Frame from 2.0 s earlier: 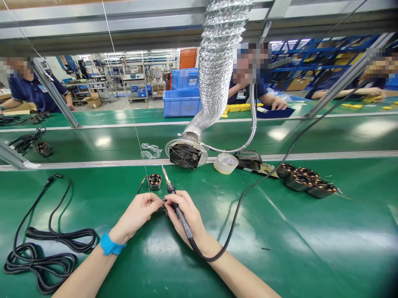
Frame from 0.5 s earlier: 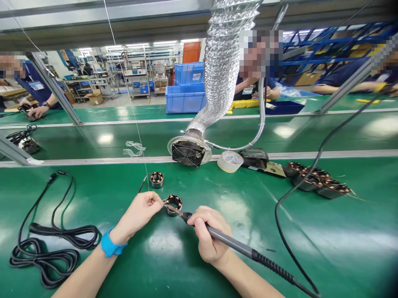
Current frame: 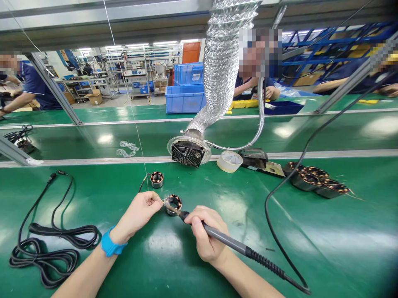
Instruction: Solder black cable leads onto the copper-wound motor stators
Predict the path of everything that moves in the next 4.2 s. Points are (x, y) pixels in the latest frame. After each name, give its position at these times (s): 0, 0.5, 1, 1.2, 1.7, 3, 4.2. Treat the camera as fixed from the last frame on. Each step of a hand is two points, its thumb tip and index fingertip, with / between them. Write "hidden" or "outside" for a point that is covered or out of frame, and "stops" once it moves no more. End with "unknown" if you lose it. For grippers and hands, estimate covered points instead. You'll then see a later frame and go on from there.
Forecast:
soldering iron: (215, 233) (217, 229) (193, 211) (184, 207) (185, 200) (179, 208) (201, 202)
coiled black power cable: (45, 258) (44, 259) (43, 259) (41, 261) (35, 268) (38, 266) (51, 262)
left hand: (167, 201)/(161, 207) (166, 201)/(161, 208) (167, 200)/(161, 207) (167, 200)/(160, 208) (166, 195)/(157, 202) (167, 193)/(162, 205) (162, 184)/(160, 189)
right hand: (196, 216)/(187, 225) (199, 213)/(190, 221) (183, 202)/(178, 194) (171, 208)/(172, 188) (174, 205)/(173, 188) (173, 202)/(165, 192) (193, 191)/(186, 184)

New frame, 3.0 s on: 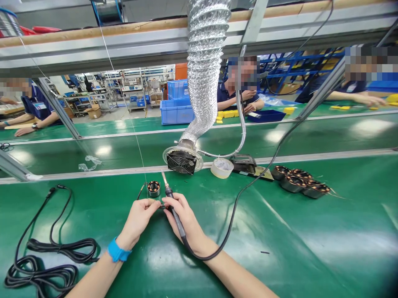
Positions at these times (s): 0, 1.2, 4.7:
soldering iron: (175, 214) (194, 207) (211, 206)
coiled black power cable: (41, 276) (54, 273) hidden
left hand: (164, 201)/(159, 213) (158, 192)/(157, 197) (144, 180)/(143, 182)
right hand: (169, 209)/(161, 199) (187, 198)/(180, 191) (203, 195)/(200, 190)

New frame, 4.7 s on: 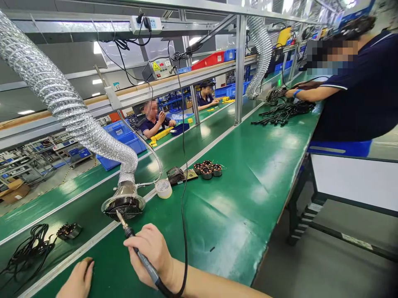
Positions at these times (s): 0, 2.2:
soldering iron: (141, 255) (190, 169)
left hand: (91, 262)/(93, 264) (94, 265)/(95, 273)
right hand: (132, 247)/(125, 245) (181, 164)/(182, 167)

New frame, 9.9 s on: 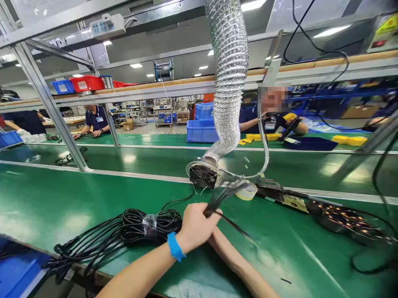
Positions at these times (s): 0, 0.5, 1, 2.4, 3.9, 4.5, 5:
bundle of black power cables: (149, 227) (148, 234) (152, 227) (172, 232) (161, 245) (156, 227) (148, 217)
clear plastic wrap strip: (150, 225) (149, 231) (151, 228) hidden (151, 237) (152, 219) (114, 192)
left hand: (222, 211)/(214, 223) (226, 255)/(224, 265) (220, 230)/(222, 234) (182, 236)/(183, 219) (146, 221)/(146, 232) (128, 206)/(125, 216) unknown
right hand: (204, 219)/(190, 219) (177, 195)/(172, 200) (228, 216)/(227, 221) (231, 226)/(238, 248) (223, 235)/(237, 257) (229, 216)/(233, 227) (229, 194)/(235, 207)

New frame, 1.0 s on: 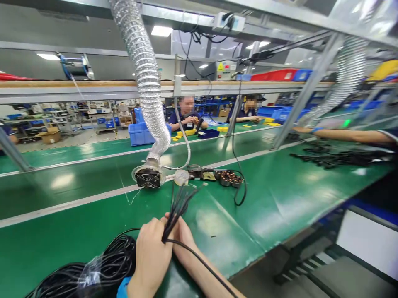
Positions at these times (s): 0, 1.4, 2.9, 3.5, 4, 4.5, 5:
bundle of black power cables: (90, 275) (120, 262) (107, 290) (98, 268) (84, 263) (97, 273) (94, 276)
clear plastic wrap strip: (90, 276) hidden (90, 290) (83, 269) outside outside (40, 235)
left hand: (166, 228)/(168, 231) (132, 258)/(131, 238) (78, 273)/(81, 288) (25, 280)/outside unknown
right hand: (171, 210)/(171, 215) (175, 218)/(182, 235) (170, 230)/(183, 243) (171, 211)/(175, 218) (168, 190)/(173, 200) (166, 195)/(171, 202) (162, 200)/(169, 214)

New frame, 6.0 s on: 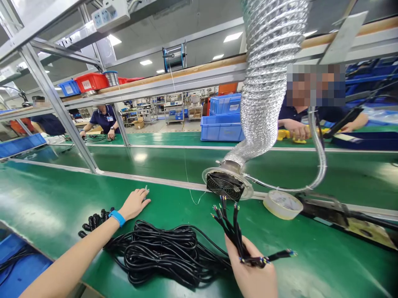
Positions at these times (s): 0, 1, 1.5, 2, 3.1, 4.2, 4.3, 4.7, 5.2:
clear plastic wrap strip: (146, 190) hidden hidden (93, 164) stops
left hand: (149, 198)/(149, 196) (157, 188)/(154, 197) (138, 156)/(135, 147) (117, 273)/(127, 236) (120, 241)/(124, 237) (98, 214)/(98, 215) (113, 219)/(114, 223) (117, 217)/(115, 223) (115, 263)/(124, 216)

